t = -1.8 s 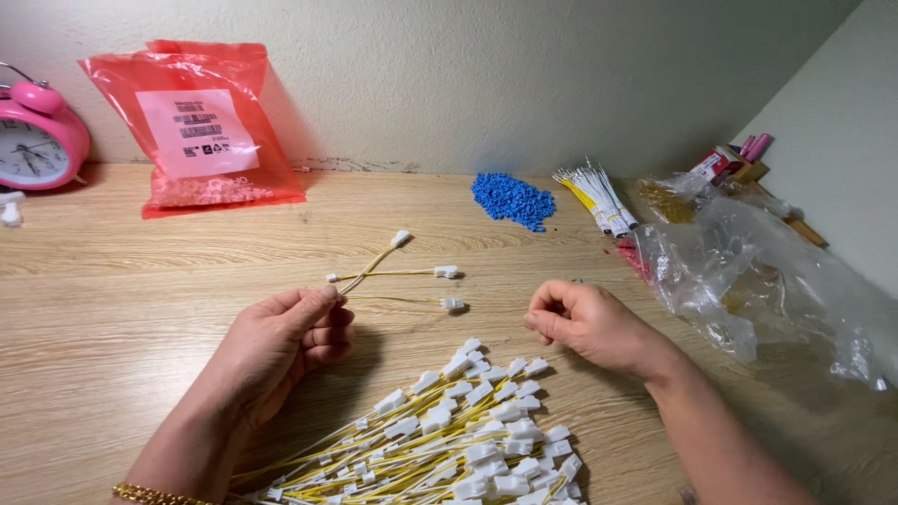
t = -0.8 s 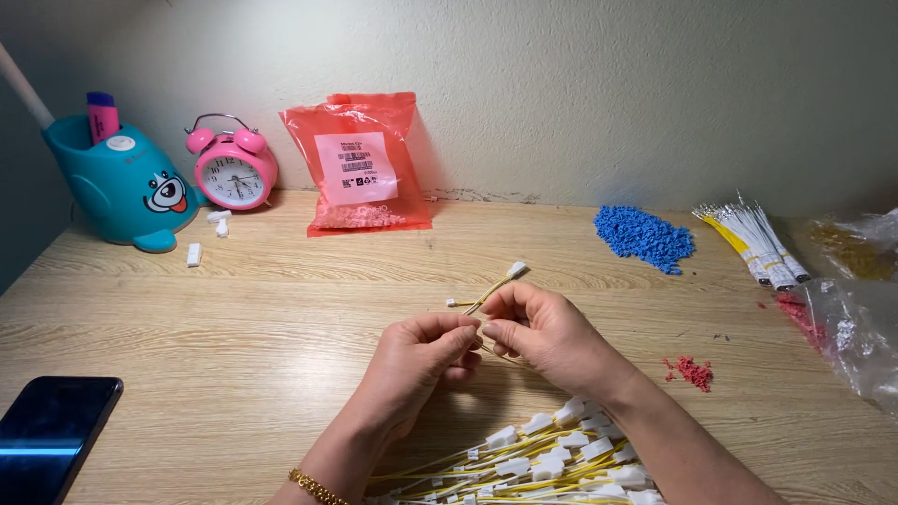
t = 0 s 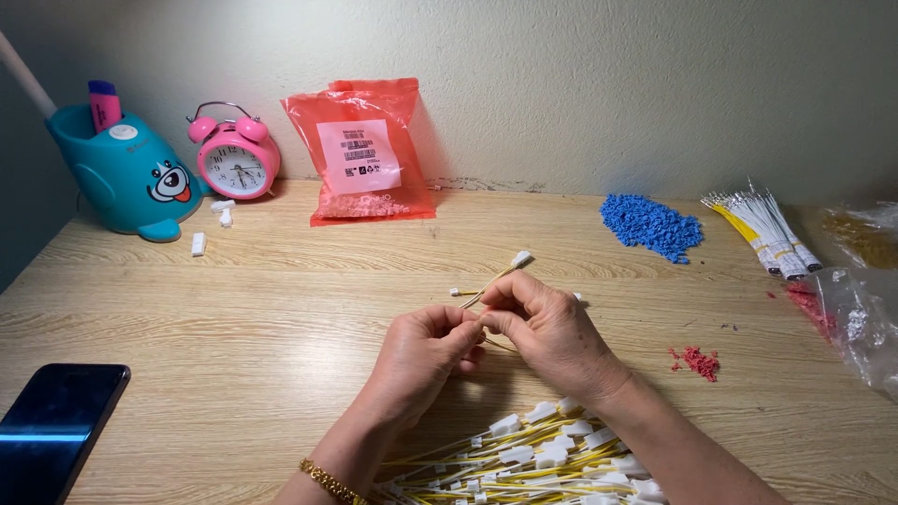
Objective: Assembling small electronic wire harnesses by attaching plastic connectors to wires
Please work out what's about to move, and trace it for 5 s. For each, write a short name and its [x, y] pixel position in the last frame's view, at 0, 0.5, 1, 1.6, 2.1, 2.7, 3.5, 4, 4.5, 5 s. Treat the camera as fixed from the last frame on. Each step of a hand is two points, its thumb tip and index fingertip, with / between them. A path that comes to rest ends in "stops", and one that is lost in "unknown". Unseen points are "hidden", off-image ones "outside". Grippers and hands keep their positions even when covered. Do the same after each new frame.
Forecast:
yellow-white wire harness with white connectors: [502, 346] [502, 343] [511, 352] hidden hidden hidden hidden [516, 321] [525, 339] [524, 327]
yellow-white wire harness with white connectors: hidden hidden hidden hidden hidden hidden hidden hidden [444, 445] [514, 353]
left hand: [485, 321]/[486, 333] [475, 313]/[476, 323] [482, 325]/[484, 331] [466, 310]/[473, 312] [467, 314]/[477, 326] [471, 315]/[474, 329] [479, 314]/[479, 329] [479, 317]/[479, 325] [468, 312]/[464, 316] [457, 298]/[479, 339]
right hand: [485, 317]/[487, 309] [481, 318]/[477, 309] [478, 329]/[471, 322] [480, 318]/[476, 316] [480, 321]/[478, 322] [479, 323]/[475, 321] [486, 322]/[480, 320] [493, 333]/[486, 327] [502, 431]/[501, 424] [595, 347]/[577, 350]

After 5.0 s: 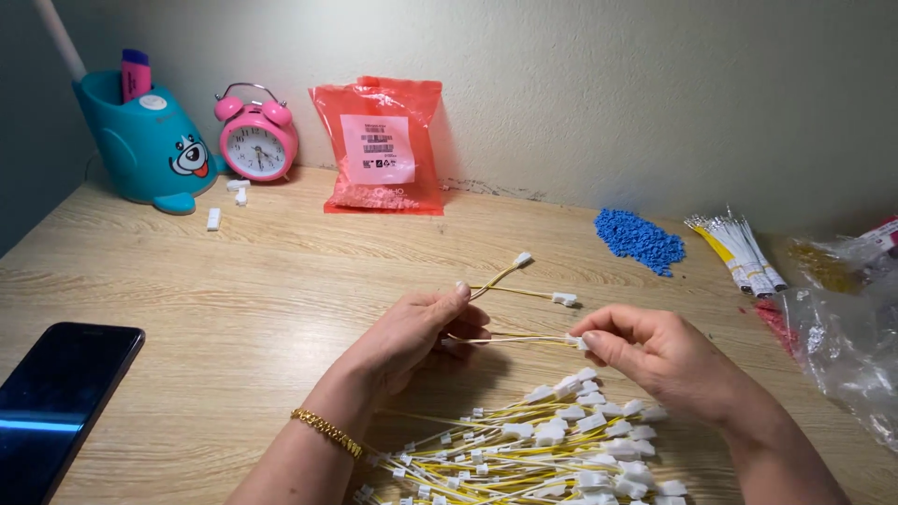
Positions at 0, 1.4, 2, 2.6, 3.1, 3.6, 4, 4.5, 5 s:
yellow-white wire harness with white connectors: [516, 341] [527, 339] [525, 325] [524, 327] [526, 327] [526, 327] [525, 327] [527, 325] [504, 320]
left hand: [468, 285]/[485, 326] [480, 315]/[478, 345] [473, 311]/[476, 339] [473, 313]/[472, 338] [475, 312]/[475, 342] [477, 314]/[475, 340] [478, 315]/[476, 340] stops
right hand: [590, 339]/[572, 343] [583, 330]/[581, 353] [670, 372]/[661, 369] [676, 366]/[656, 362] [652, 365]/[652, 367] [658, 345]/[663, 348] [621, 329]/[620, 325] [620, 320]/[627, 327] [521, 321]/[523, 330]

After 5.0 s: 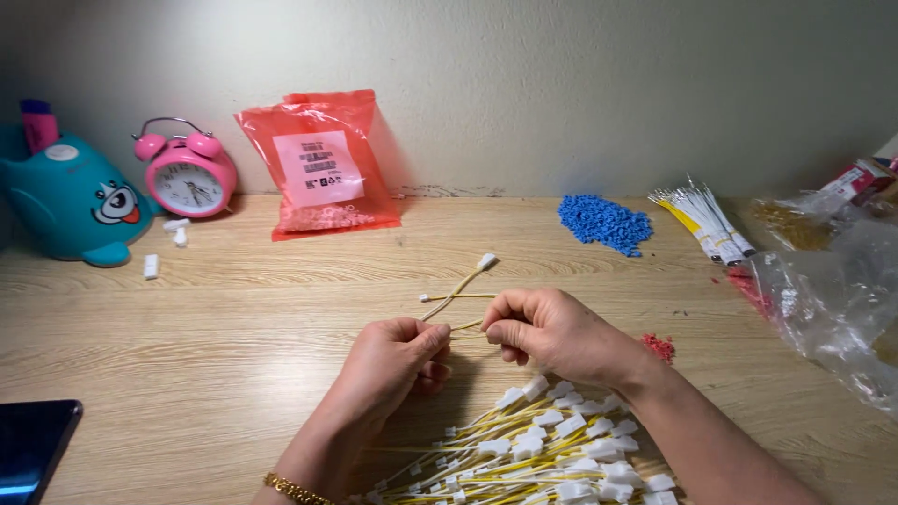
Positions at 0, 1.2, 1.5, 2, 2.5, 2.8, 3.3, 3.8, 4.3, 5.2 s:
yellow-white wire harness with white connectors: [470, 331] hidden hidden hidden hidden hidden [467, 334] [484, 321] [489, 322] hidden
yellow-white wire harness with white connectors: hidden hidden hidden hidden hidden hidden hidden hidden [436, 452] [480, 335]
left hand: [449, 326]/[447, 355] [445, 323]/[452, 337] [445, 322]/[450, 342] [443, 318]/[448, 332] [441, 318]/[447, 335] [444, 319]/[448, 339] [448, 319]/[454, 341] [453, 310]/[452, 320] [443, 310]/[434, 308] [464, 331]/[466, 333]
right hand: [486, 331]/[489, 340] [454, 330]/[450, 310] [452, 331]/[450, 311] [453, 326]/[447, 322] [452, 331]/[448, 329] [452, 332]/[446, 327] [461, 329]/[456, 334] [462, 326]/[451, 317] [472, 428]/[493, 423] [492, 337]/[505, 345]

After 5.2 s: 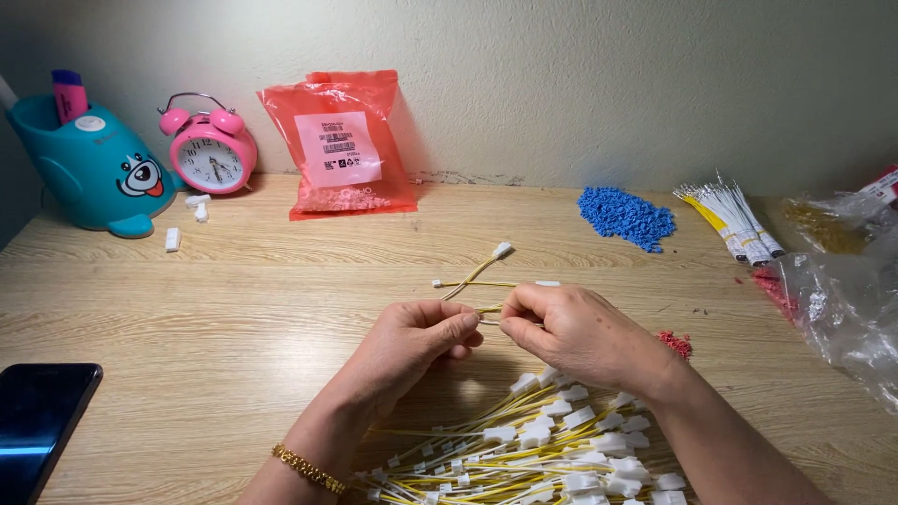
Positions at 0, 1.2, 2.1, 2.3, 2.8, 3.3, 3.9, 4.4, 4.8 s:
yellow-white wire harness with white connectors: [494, 323] [518, 323] [518, 324] [519, 324] [487, 317] [509, 312] [505, 321] [500, 320] [466, 316]
left hand: [478, 318]/[480, 321] [458, 312]/[458, 336] [460, 313]/[458, 341] [458, 315]/[458, 339] [461, 313]/[462, 332] [458, 310]/[461, 325] [459, 309]/[461, 333] [454, 310]/[458, 327] [455, 326]/[448, 344]
right hand: [506, 325]/[519, 334] [639, 326]/[646, 335] [652, 315]/[658, 327] [649, 308]/[658, 316] [501, 313]/[500, 324] [477, 312]/[480, 312] [460, 315]/[454, 296] [461, 319]/[459, 311] [478, 321]/[475, 322]

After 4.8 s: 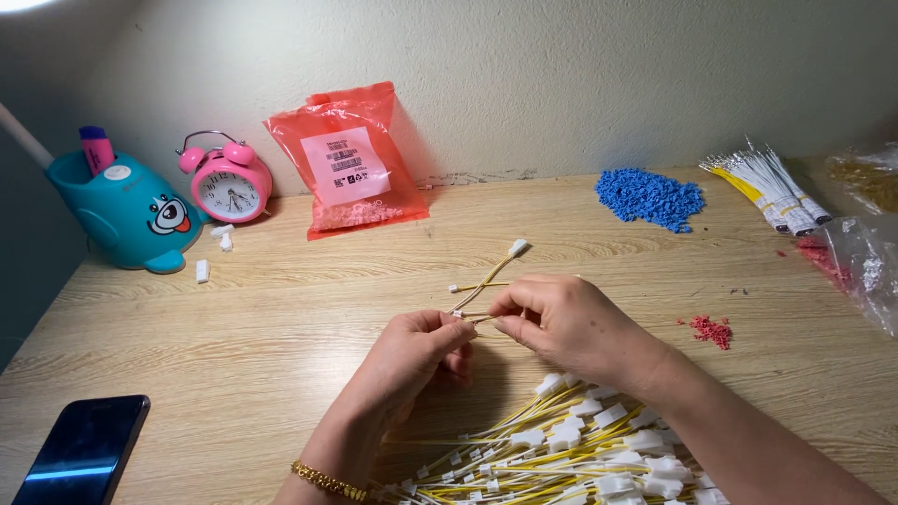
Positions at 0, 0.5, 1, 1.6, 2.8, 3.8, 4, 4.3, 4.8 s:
yellow-white wire harness with white connectors: [484, 318] [468, 315] [463, 315] [500, 310] [535, 326] stops
tiny red plastic clip: hidden [475, 323] [490, 318] [512, 310] hidden hidden hidden hidden hidden
left hand: [474, 329]/[468, 348] [463, 344]/[462, 344] [461, 341]/[463, 344] [487, 321]/[489, 333] [489, 321]/[505, 325] [489, 323]/[494, 336] [487, 323]/[497, 332] stops
right hand: [496, 323]/[494, 324] [483, 318]/[481, 321] [485, 318]/[484, 322] [518, 311]/[511, 313] [501, 322]/[500, 309] [500, 328]/[493, 296] [495, 329]/[500, 327] [495, 327]/[493, 325] [496, 326]/[490, 321]

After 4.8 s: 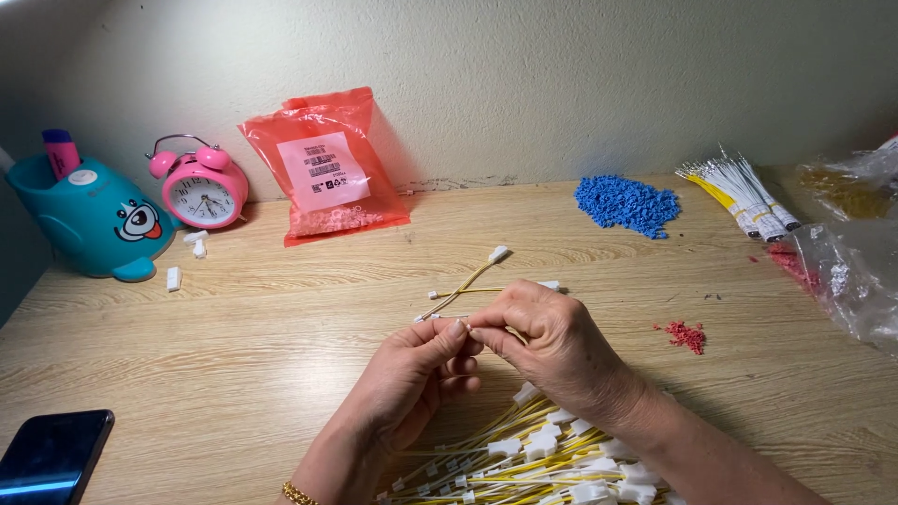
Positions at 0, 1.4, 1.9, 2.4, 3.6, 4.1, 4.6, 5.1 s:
yellow-white wire harness with white connectors: [516, 335] [514, 342] [517, 331] [519, 335] [480, 337] stops
yellow-white wire harness with white connectors: hidden hidden hidden hidden [506, 337] [503, 342] [520, 307] [517, 320]
left hand: [463, 327]/[473, 335] [468, 330]/[472, 351] [462, 322]/[466, 339] [472, 327]/[473, 335] [498, 371]/[469, 398] [506, 353]/[509, 349] [454, 327]/[454, 344] [457, 327]/[456, 343]
right hand: [472, 333]/[466, 328] [475, 338]/[473, 335] [481, 326]/[477, 329] [483, 330]/[478, 336] [555, 330]/[554, 321] [533, 351]/[522, 323] [583, 314]/[571, 295] [557, 328]/[552, 319]

